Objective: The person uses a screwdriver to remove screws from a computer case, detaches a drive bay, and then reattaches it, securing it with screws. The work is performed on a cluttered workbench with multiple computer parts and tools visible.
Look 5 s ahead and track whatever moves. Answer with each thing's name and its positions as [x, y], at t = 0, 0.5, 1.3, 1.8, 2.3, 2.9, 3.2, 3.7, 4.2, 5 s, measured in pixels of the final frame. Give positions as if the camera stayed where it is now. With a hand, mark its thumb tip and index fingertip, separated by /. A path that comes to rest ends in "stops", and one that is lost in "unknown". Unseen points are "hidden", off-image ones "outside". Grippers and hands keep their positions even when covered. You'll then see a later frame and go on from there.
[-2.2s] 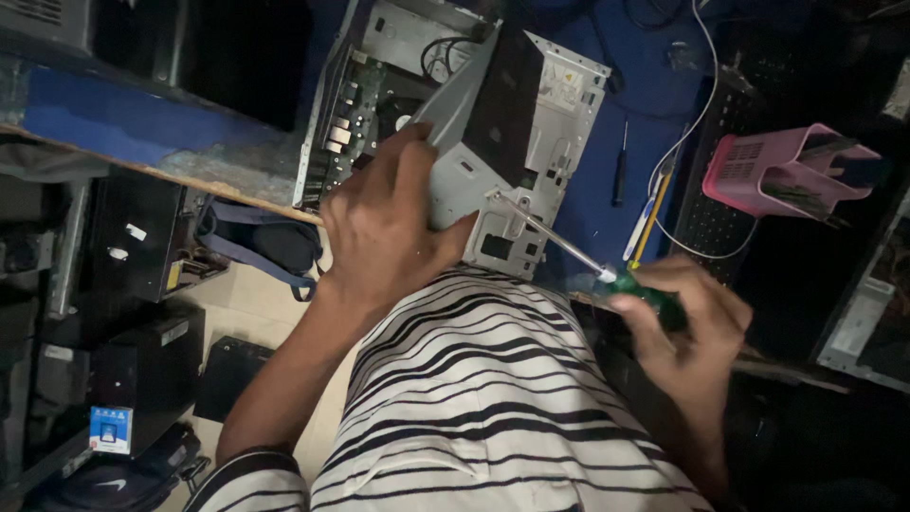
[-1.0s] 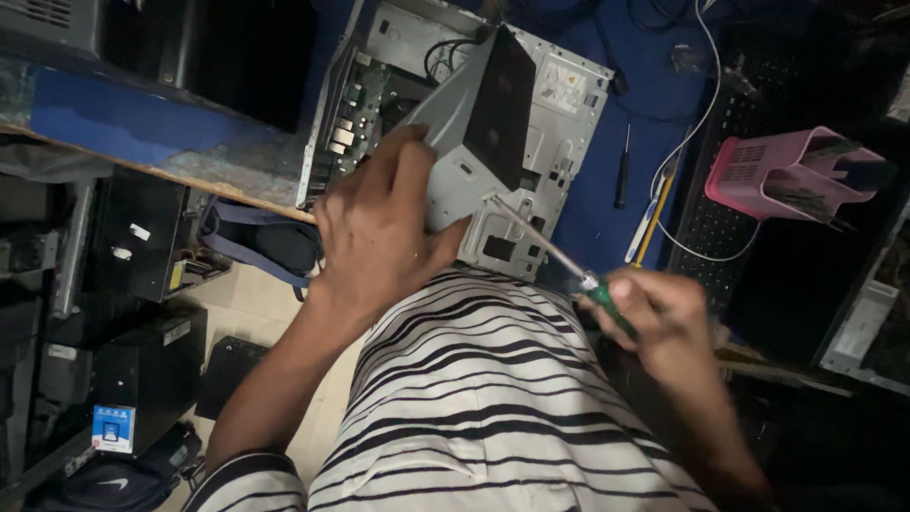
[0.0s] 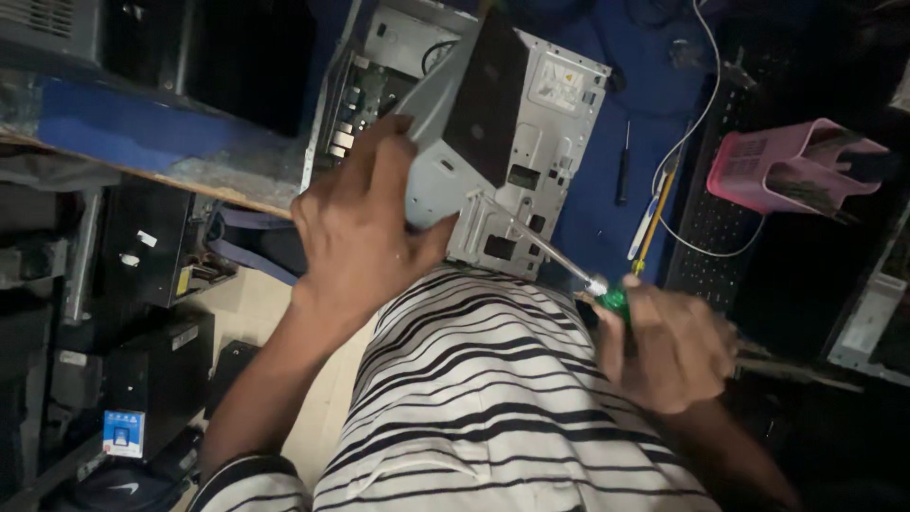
grey metal optical drive: [455, 125] [451, 115] [464, 105] [471, 111] [470, 104] [445, 93] [454, 97] [453, 110] [446, 110] [444, 111]
green-handled screwdriver: [596, 287] [583, 280] [594, 283] [601, 288] [603, 286] [602, 273] [608, 275] [606, 282] [590, 275] [591, 268]
left hand: [448, 211]/[407, 148] [443, 198]/[407, 145] [447, 193]/[403, 131] [463, 183]/[414, 87] [449, 191]/[425, 92] [438, 183]/[405, 89] [448, 188]/[395, 92] [447, 191]/[395, 96] [438, 199]/[405, 107] [442, 193]/[391, 96]
right hand: [591, 307]/[624, 293] [584, 298]/[605, 283] [601, 299]/[623, 279] [611, 305]/[634, 282] [615, 298]/[612, 289] [619, 308]/[605, 287] [604, 290]/[633, 261] [615, 308]/[647, 290] [622, 285]/[620, 265] [602, 291]/[614, 275]

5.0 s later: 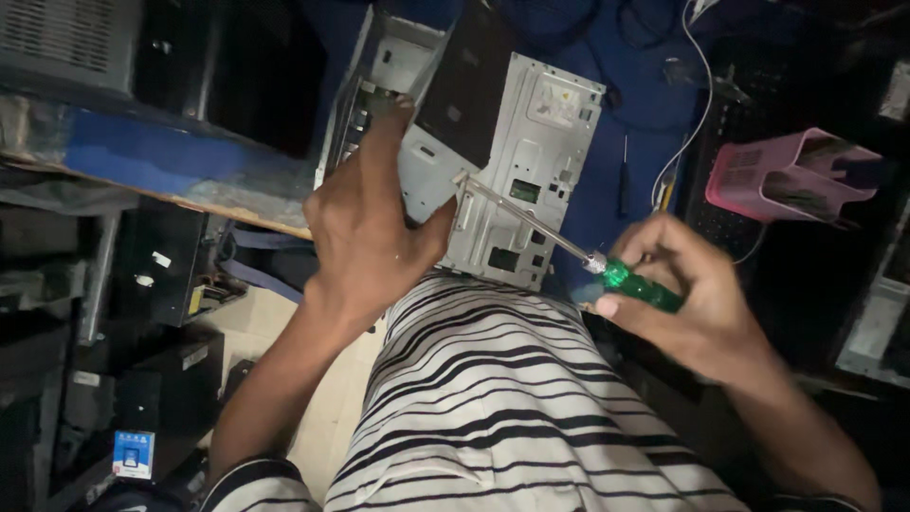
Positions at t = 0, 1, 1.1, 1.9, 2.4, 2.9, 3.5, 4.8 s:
grey metal optical drive: [446, 114] [457, 106] [458, 112] [460, 101] [466, 101] [464, 100] [485, 172] [508, 191]
green-handled screwdriver: [596, 263] [608, 265] [609, 282] [608, 261] [602, 268] [613, 251] [658, 228] [617, 222]
left hand: [446, 195]/[395, 99] [453, 193]/[402, 97] [463, 182]/[403, 91] [454, 189]/[409, 90] [469, 201]/[429, 100] [465, 178]/[419, 90] [461, 153]/[413, 116] [566, 258]/[580, 237]
right hand: [608, 285]/[619, 270] [625, 285]/[641, 265] [628, 279]/[626, 266] [611, 296]/[641, 250] [626, 270]/[598, 300] [624, 277]/[644, 243] [683, 254]/[639, 255] [588, 245]/[586, 240]

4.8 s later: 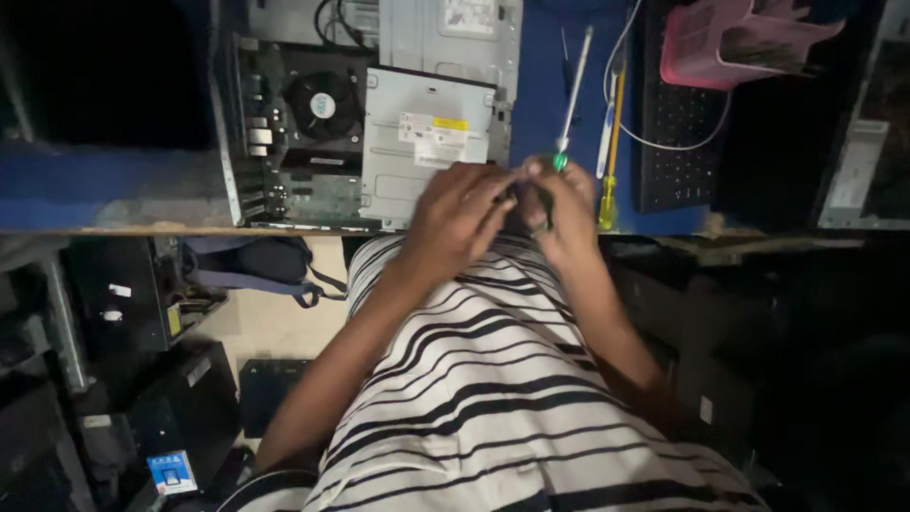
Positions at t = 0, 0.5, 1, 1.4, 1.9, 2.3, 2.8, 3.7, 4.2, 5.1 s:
grey metal optical drive: [427, 145] [427, 145] [427, 145] [427, 145] [427, 145] [427, 145] [427, 145] [411, 86] [363, 75] [309, 64]
green-handled screwdriver: [563, 145] [531, 205] [532, 223] [521, 225] [552, 202] [553, 182] [563, 183] [593, 172] [639, 157] [622, 219]
small silver screw: hidden [485, 191] [395, 169] [390, 177] [416, 182] [409, 199] [428, 188] [462, 153] [495, 142] [437, 187]
left hand: [502, 207]/[510, 182] [470, 182]/[468, 177] [384, 178]/[376, 166] [387, 179]/[383, 170] [418, 190]/[411, 176] [422, 206]/[414, 187] [392, 185]/[385, 166] [399, 119]/[310, 66] [326, 128]/[308, 82] [289, 119]/[197, 56]
right hand: [537, 178]/[534, 172] [524, 223]/[502, 209] [566, 248]/[586, 234] [557, 248]/[580, 236] [595, 209]/[660, 192] [595, 174]/[623, 147] [606, 177]/[636, 149] [635, 172]/[679, 147] [684, 164]/[724, 142] [626, 221]/[589, 258]

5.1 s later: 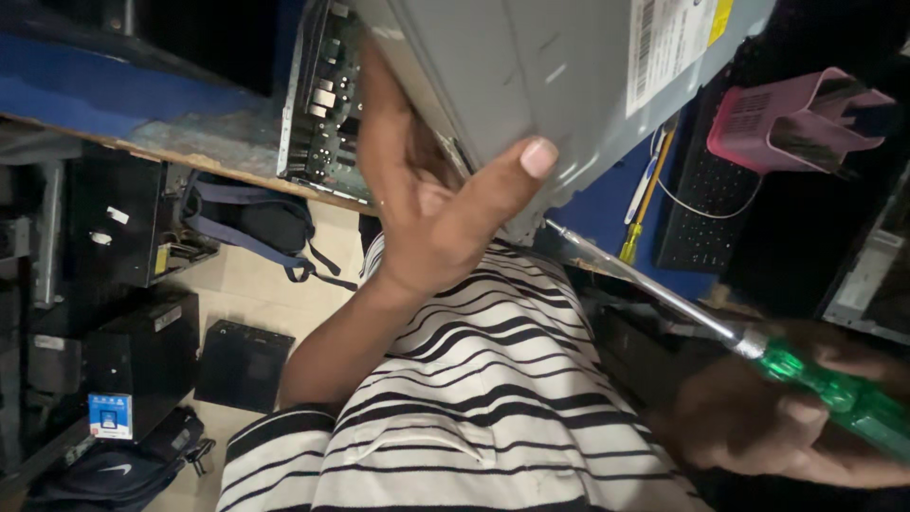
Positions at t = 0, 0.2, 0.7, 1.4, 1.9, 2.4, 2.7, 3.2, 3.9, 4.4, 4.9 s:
grey metal optical drive: [562, 85] [575, 80] [602, 110] [577, 139] [592, 125] [617, 120] [617, 123] [620, 124] [678, 106] [699, 102] [698, 100]
green-handled screwdriver: [749, 343] [746, 339] [733, 335] [688, 324] [679, 306] [694, 301] [713, 289] [700, 278] [688, 309] [683, 293] [687, 306]
left hand: [532, 150]/[448, 28] [549, 153]/[459, 26] [567, 168]/[484, 29] [569, 153]/[488, 41] [569, 155]/[503, 48] [582, 158]/[505, 44] [580, 152]/[504, 50] [579, 161]/[495, 44] [577, 153]/[486, 39] [573, 154]/[479, 55] [550, 150]/[444, 33]
right hand: [764, 352]/[686, 360] [804, 376]/[887, 378] [793, 387]/outside [705, 354]/[741, 345] [698, 338]/[756, 328] [707, 326]/[767, 327] [725, 316]/[762, 296] [720, 302]/[756, 279] [688, 328]/[693, 310] [692, 331]/[708, 306] [704, 344]/[744, 324]

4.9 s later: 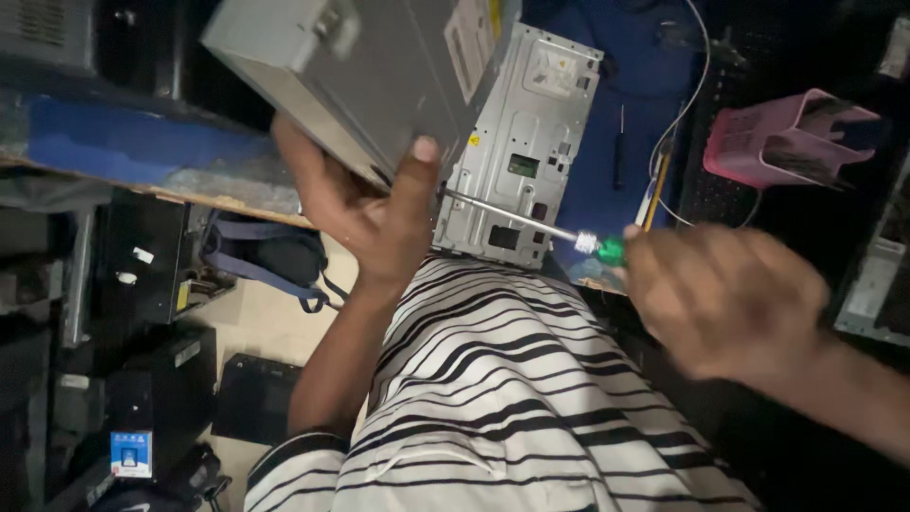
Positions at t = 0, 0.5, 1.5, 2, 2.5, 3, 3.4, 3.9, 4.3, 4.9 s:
grey metal optical drive: [377, 74] [401, 81] [383, 68] [392, 65] [401, 72] [396, 96] [397, 151] [408, 141] [440, 110] outside
green-handled screwdriver: [586, 243] [575, 243] [560, 242] [568, 225] [561, 227] [576, 241] [644, 207] [682, 154] stops
hinged metal drive cage: [519, 148] [519, 148] [519, 148] [519, 148] [519, 148] [519, 148] [519, 148] [587, 61] [645, 55] [730, 83]
left hand: [424, 150]/[331, 94] [429, 142]/[351, 95] [409, 115]/[339, 81] [420, 120]/[344, 83] [429, 127]/[354, 90] [390, 165]/[337, 133] [360, 193]/[348, 168] [372, 179]/[360, 154] [407, 136]/[392, 118] outside
right hand: [625, 276]/[650, 249] [605, 275]/[618, 242] [605, 236]/[609, 209] [596, 265]/[601, 233] [584, 252]/[592, 232] [587, 252]/[586, 243] [633, 222]/[644, 222] [503, 173]/[560, 95] [583, 174]/[611, 102] [690, 187]/[715, 115]

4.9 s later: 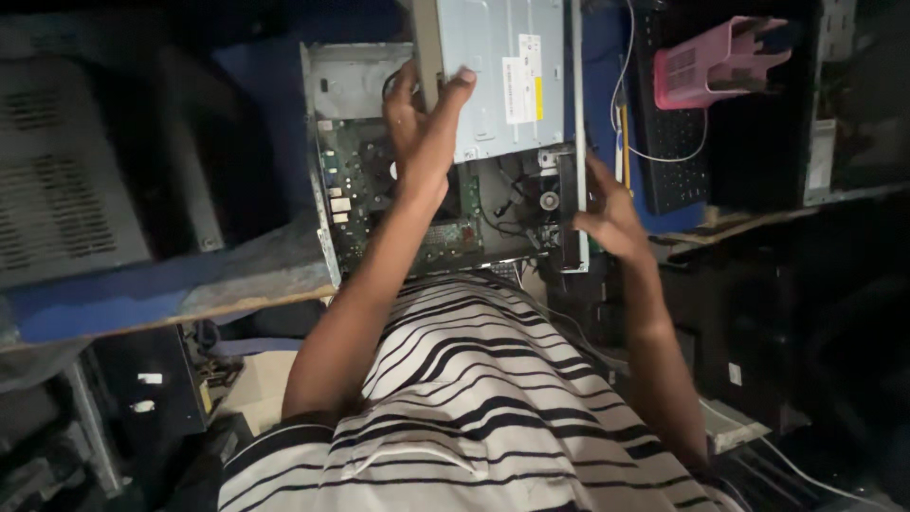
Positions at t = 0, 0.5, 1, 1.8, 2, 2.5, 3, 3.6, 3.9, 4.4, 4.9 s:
grey metal optical drive: [498, 78] [508, 76] [469, 69] [542, 97] [536, 81] [514, 103] [511, 98] [510, 102] [511, 99] [504, 104] [511, 107]
hinged metal drive cage: [576, 142] [579, 148] [573, 141] [416, 153] [422, 153] [436, 142] stops
left hand: [468, 78]/[451, 59] [479, 55]/[466, 46] [426, 67]/[416, 49] [370, 140]/[323, 103] [379, 133]/[335, 95] [368, 134]/[339, 97] [371, 135]/[336, 93] [367, 125]/[352, 100] stops
right hand: [579, 223]/[586, 152] [577, 227]/[582, 150] [570, 221]/[583, 147] [572, 107]/[597, 88] [564, 90]/[575, 77] [549, 96]/[549, 83] [545, 92]/[539, 86] [546, 98]/[543, 84] [550, 97]/[548, 80] [539, 102]/[536, 86] [549, 109]/[560, 100]

